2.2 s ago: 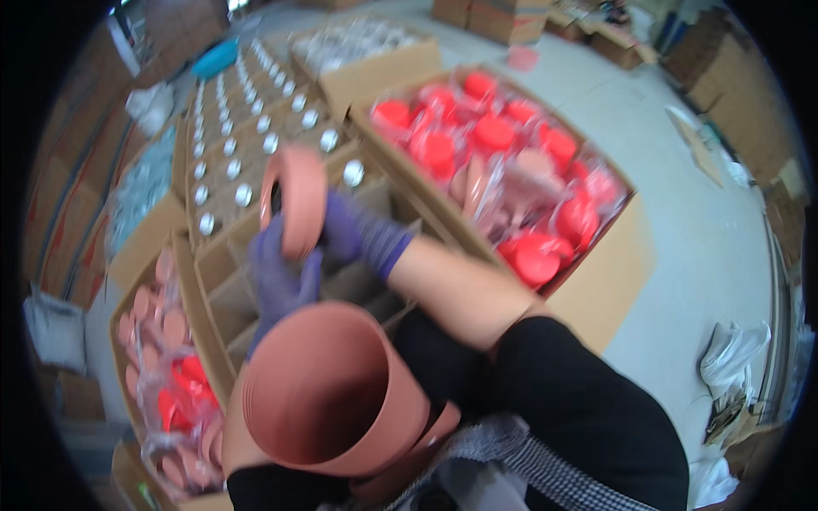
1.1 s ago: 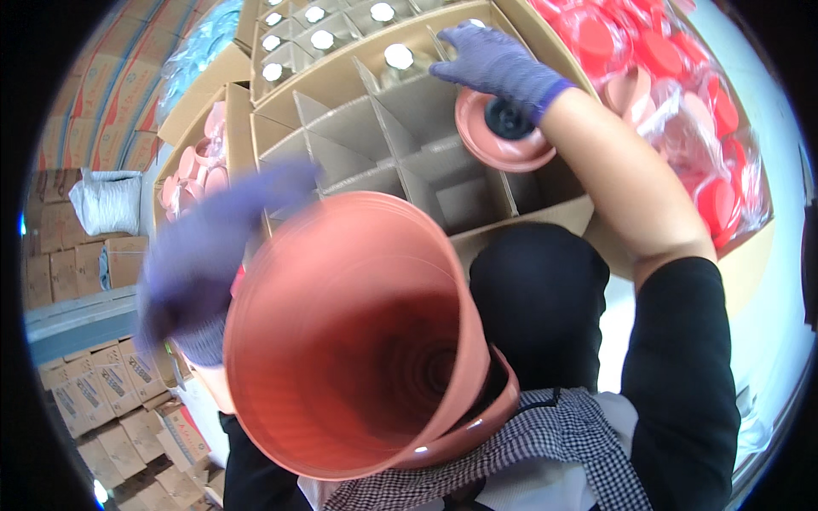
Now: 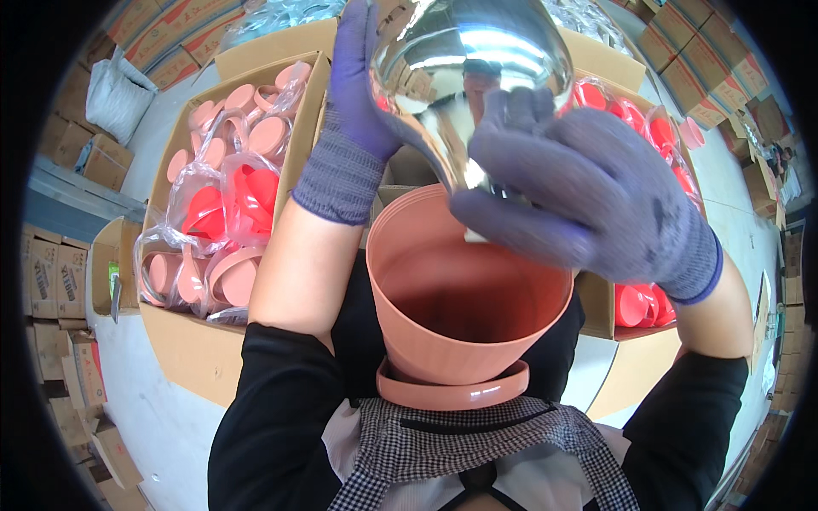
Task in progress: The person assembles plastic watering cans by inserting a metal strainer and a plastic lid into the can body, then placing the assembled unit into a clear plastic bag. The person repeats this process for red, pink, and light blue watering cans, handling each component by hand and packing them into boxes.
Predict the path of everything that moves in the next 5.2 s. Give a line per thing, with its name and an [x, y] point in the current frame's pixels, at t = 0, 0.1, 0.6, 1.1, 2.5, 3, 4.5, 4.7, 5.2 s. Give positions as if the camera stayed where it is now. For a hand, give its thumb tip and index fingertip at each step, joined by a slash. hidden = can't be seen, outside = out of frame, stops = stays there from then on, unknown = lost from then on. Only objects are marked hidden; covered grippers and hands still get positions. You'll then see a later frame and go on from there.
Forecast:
pink plastic jug body with handle: [463, 300] [463, 300] [463, 300] [456, 334] [467, 324] [485, 323] [517, 317] [474, 327] [409, 350]
pink round lid with black center: [555, 185] [555, 185] [555, 185] [555, 185] [456, 200] [478, 197] [388, 179] [440, 191] [446, 168]
silver glass liner: [467, 70] [472, 111] [467, 197] [464, 256] hidden hidden hidden hidden hidden
left hand: [357, 17]/outside [338, 35]/[415, 8] [441, 279]/[385, 118] [425, 280]/[457, 177] [386, 343]/[435, 204] [494, 273]/[491, 193] [536, 319]/[549, 197] [385, 204]/[394, 141] [427, 241]/[440, 158]
right hand: [533, 183]/[476, 157] [586, 164]/[565, 88] [521, 252]/[514, 163] [535, 276]/[526, 215] [572, 162]/[551, 124] [470, 179]/[447, 161] [500, 160]/[460, 152] [550, 247]/[491, 190] [531, 233]/[493, 176]

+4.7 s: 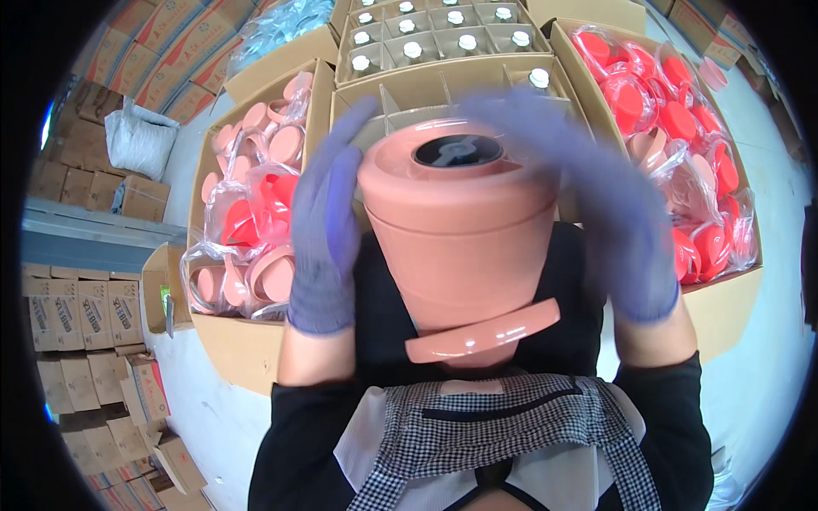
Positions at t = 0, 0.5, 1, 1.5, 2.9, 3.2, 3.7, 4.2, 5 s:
pink plastic jug body with handle: [467, 268] [465, 256] [507, 276] [457, 352] [536, 316] [561, 319] [553, 290] [518, 284] [501, 279]
pink round lid with black center: [458, 160] [431, 150] [537, 152] [487, 288] [607, 333] [620, 335] [581, 299] [591, 223] [546, 212]
left hand: [387, 172]/[387, 114] [415, 192]/[417, 114] [451, 191]/[448, 148] [409, 185]/[435, 149] [530, 247]/[532, 236] [539, 247]/[542, 237] [531, 234]/[536, 227] [199, 174]/[188, 176] [212, 233]/[208, 220]
right hand: [537, 174]/[470, 132] [529, 171]/[481, 123] [546, 106]/[515, 92] [571, 318]/[530, 285] [564, 365]/[580, 348] [632, 376]/[576, 386] [566, 360]/[544, 321] [564, 270]/[550, 210] [499, 248]/[527, 204]

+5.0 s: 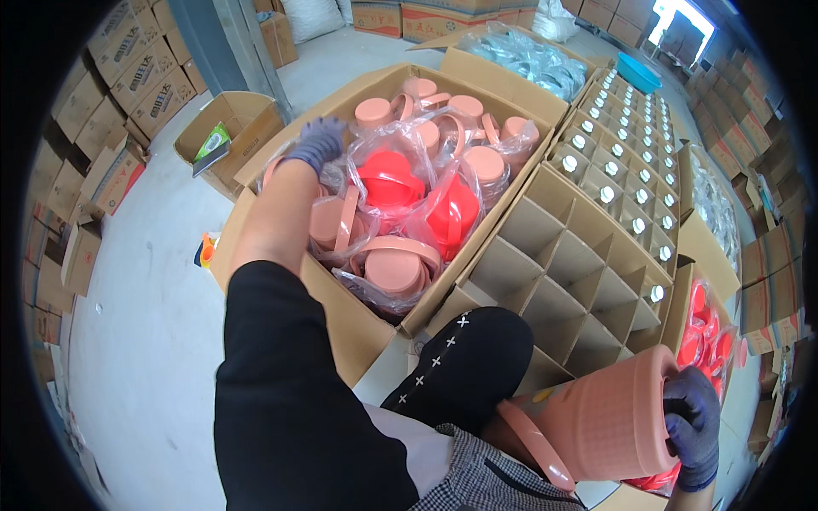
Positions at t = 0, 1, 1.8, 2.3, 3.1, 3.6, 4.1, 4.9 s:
pink plastic jug body with handle: [594, 422] [566, 423] [566, 423] [570, 418] [607, 481] [589, 463] [599, 458] [574, 465]
pink round lid with black center: [665, 409] [650, 392] [650, 392] [659, 371] hidden hidden hidden hidden
clear plastic bag: [332, 160] [534, 180] [517, 310] [629, 307] [601, 410] [542, 459] [566, 503] outside
left hand: [339, 146]/[344, 130] [630, 300]/[637, 283] [486, 405]/[494, 396] [487, 493]/[503, 477] [561, 502]/[596, 477] [558, 477]/[595, 459] [594, 503]/[616, 488] outside/[572, 493]
right hand: [663, 419]/[665, 401] [668, 285]/[646, 265] [567, 463]/[574, 441] [580, 362]/[581, 342] [626, 400]/[620, 386] [557, 473]/[550, 456] outside/[579, 505] outside

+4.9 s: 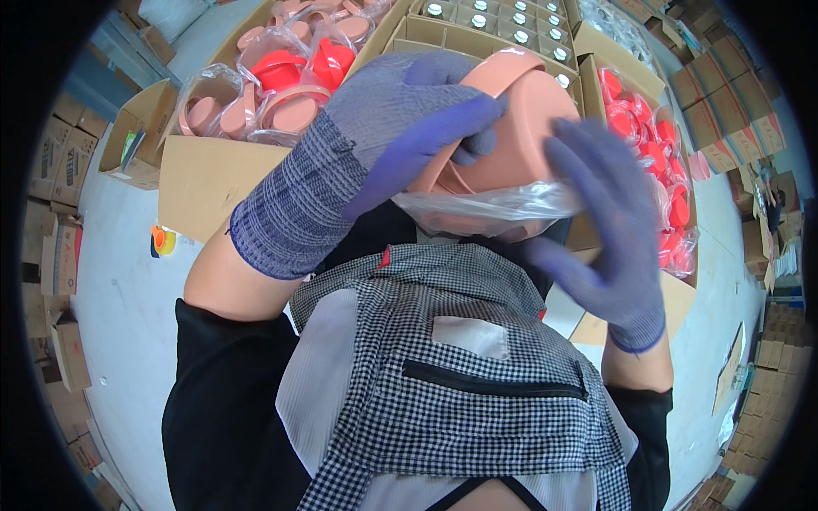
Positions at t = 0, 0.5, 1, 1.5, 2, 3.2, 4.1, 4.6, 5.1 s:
pink plastic jug body with handle: [498, 147] [468, 150] [490, 171] [534, 215] [431, 70] [681, 76] [709, 203] [682, 219] [676, 177]
pink round lid with black center: hidden hidden hidden hidden [529, 166] [670, 163] hidden hidden hidden
clear plastic bag: [492, 207] [455, 194] [539, 172] [493, 212] [372, 50] [680, 70] [708, 199] [687, 215] [674, 181]
red plastic jug body with handle: [677, 208] [677, 208] [677, 208] [677, 208] [683, 202] [722, 314] [668, 370] [677, 368] [705, 267]
clear plastic bag: [684, 202] [684, 202] [684, 202] [684, 202] [691, 196] [722, 301] [674, 368] [684, 361] [715, 273]
red round lid with black center: hidden hidden hidden hidden hidden [703, 240] [697, 315] [701, 310] [702, 159]
left hand: [482, 127]/[476, 113] [452, 139]/[431, 120] [419, 175]/[440, 145] [497, 150]/[504, 92] outside unknown
right hand: [550, 241]/[576, 147] [500, 234]/[485, 173] [568, 159]/[565, 147] [505, 157]/[498, 90] [677, 198]/[688, 202] [741, 407]/[748, 403] [652, 439]/[653, 441] [667, 429]/[666, 431] [726, 400]/[731, 394]

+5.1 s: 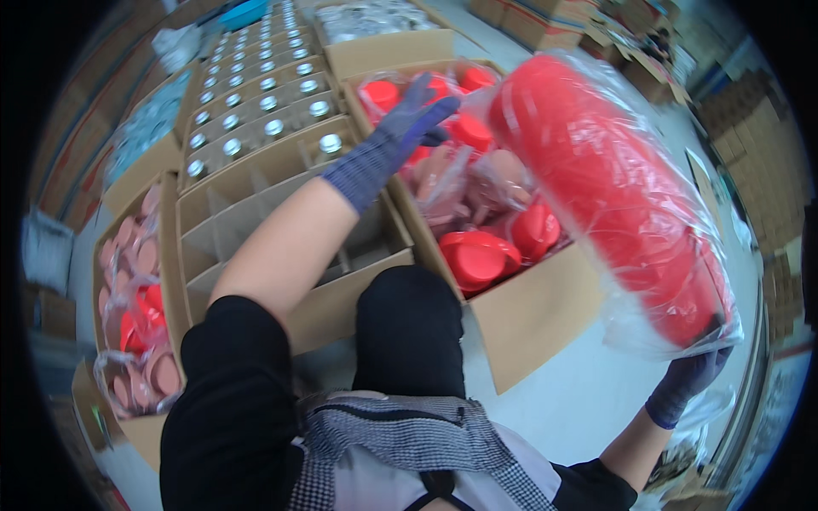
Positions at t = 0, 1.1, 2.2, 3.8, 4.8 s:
red plastic jug body with handle: [607, 198] [366, 395] [312, 403] [273, 375] [280, 344]
clear plastic bag: [620, 211] [172, 244] stops
red round lid with black center: [521, 89] hidden [203, 386] [229, 301] [269, 291]
left hand: [445, 96]/[442, 93] [343, 328]/[363, 304] [193, 383]/[193, 341] [193, 254]/[225, 237] [229, 271]/[250, 267]
right hand: [717, 331]/[722, 313] [228, 372]/[215, 213] [503, 411]/[494, 348] [245, 333]/[226, 282] [287, 273]/[279, 277]

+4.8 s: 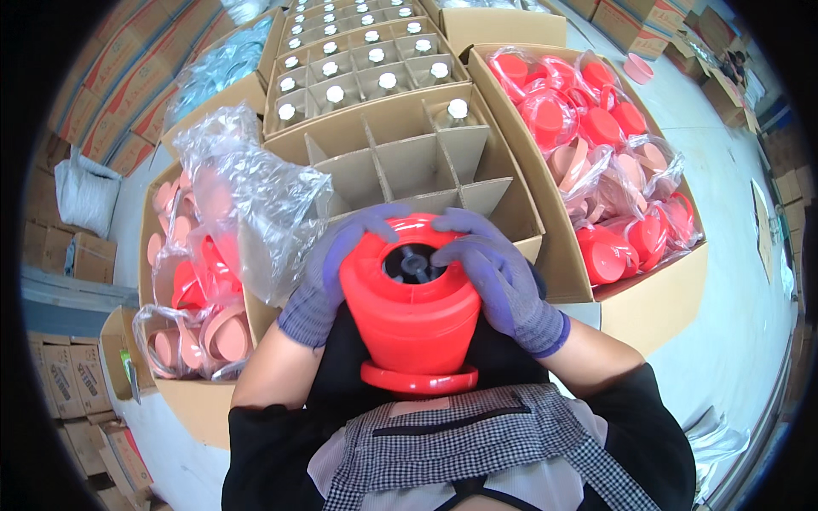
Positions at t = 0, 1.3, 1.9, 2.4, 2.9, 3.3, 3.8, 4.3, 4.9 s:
silver glass liner: [455, 116] [455, 116] [449, 129] [459, 123] [429, 109] [424, 167] [415, 286] [405, 285] [378, 284]
red plastic jug body with handle: [415, 330] [414, 306] [414, 306] [414, 306] [414, 306] [414, 306] [414, 306] [416, 350] [396, 359]
red round lid with black center: [412, 266] [362, 127] [383, 152] [391, 199] [369, 207] stops
left hand: [366, 237]/[389, 234] [387, 166]/[363, 135] [355, 160]/[363, 154] [363, 175]/[346, 160] [328, 107]/[407, 101] [377, 261]/[323, 157] [388, 347]/[368, 237] [357, 292]/[381, 253] [337, 332]/[335, 246]
right hand: [463, 253]/[436, 253] [386, 135]/[393, 105] [429, 113]/[436, 117] [450, 121]/[464, 110] [440, 184]/[382, 148] [473, 212]/[451, 161] [452, 337]/[458, 251] [465, 345]/[463, 222] [421, 246]/[404, 185]

